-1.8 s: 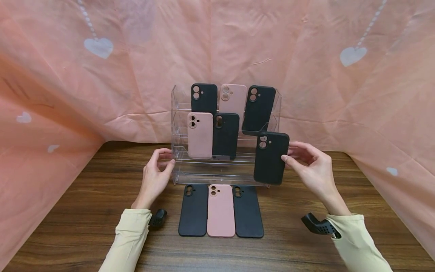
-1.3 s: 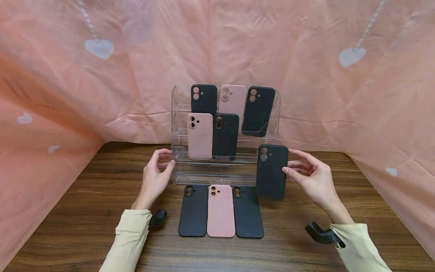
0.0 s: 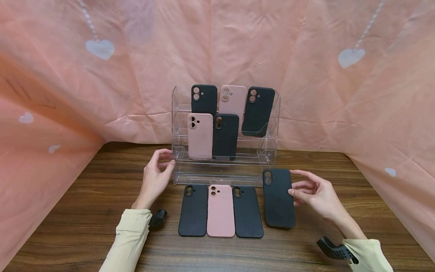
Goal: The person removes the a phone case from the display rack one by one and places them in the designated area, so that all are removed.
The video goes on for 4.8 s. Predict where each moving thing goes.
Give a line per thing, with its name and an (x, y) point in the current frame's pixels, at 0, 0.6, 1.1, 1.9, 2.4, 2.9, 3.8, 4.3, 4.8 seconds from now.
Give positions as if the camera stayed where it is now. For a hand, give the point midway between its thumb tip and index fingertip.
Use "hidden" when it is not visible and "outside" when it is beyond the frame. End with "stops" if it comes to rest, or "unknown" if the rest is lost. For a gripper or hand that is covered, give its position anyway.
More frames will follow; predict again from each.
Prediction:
black phone case: (279, 198) (278, 207) (275, 212) stops
right hand: (293, 181) (291, 189) (286, 194) (285, 195) (291, 180) (289, 164) (269, 142) (260, 136) (251, 135)

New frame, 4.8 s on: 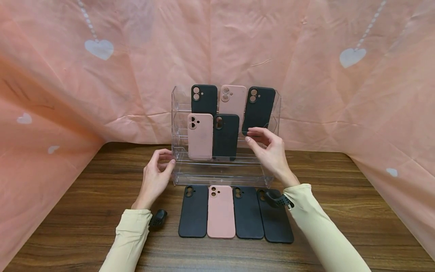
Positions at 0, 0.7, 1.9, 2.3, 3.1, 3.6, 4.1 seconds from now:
black phone case: (226, 137) (226, 137) (226, 137) (230, 135) (238, 132) (248, 136) (260, 143)
right hand: (252, 135) (243, 135) (242, 139) (245, 137) (254, 135) (265, 140) (277, 146)

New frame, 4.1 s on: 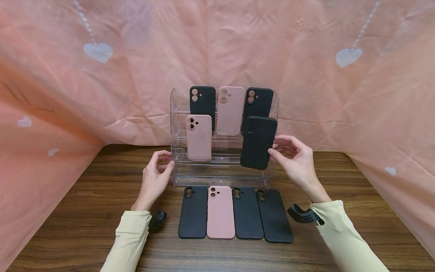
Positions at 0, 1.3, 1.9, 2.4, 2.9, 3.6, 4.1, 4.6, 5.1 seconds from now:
black phone case: (258, 143) (282, 163) (294, 178) (301, 190) (305, 206) (303, 216) (303, 216) (301, 217) (296, 214)
right hand: (275, 146) (299, 166) (311, 179) (318, 189) (321, 200) (315, 207) (314, 208) (311, 208) (309, 195)

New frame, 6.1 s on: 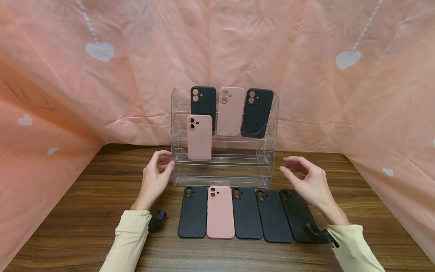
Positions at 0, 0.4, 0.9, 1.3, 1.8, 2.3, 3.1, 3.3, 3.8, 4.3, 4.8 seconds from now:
pink phone case: (199, 138) (199, 138) (199, 138) (199, 138) (199, 138) (199, 138) (200, 139) (200, 138) (208, 133) (222, 137) (240, 143)
right hand: (285, 165) (272, 157) (255, 148) (238, 142) (226, 139) (218, 138) (215, 140) (216, 139) (224, 136) (239, 139) (258, 146)

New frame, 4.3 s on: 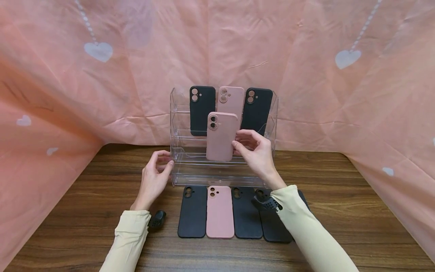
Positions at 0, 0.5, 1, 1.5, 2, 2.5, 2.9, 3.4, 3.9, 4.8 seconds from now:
pink phone case: (222, 137) (240, 142) (258, 147) (274, 151) (289, 158) (303, 165) (314, 172) (320, 184) (327, 193) (331, 216)
right hand: (238, 139) (257, 145) (275, 150) (292, 153) (307, 159) (321, 166) (332, 171) (336, 180) (341, 187) (340, 206)

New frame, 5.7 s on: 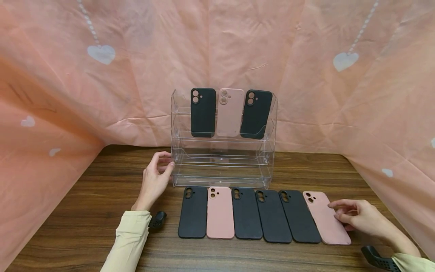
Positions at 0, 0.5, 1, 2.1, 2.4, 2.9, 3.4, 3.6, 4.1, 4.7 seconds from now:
left hand: (177, 159) (177, 159) (177, 159) (176, 156) (175, 142) (190, 123) (194, 107) stops
right hand: (336, 211) (331, 193) (311, 176) (279, 158) (277, 158) stops

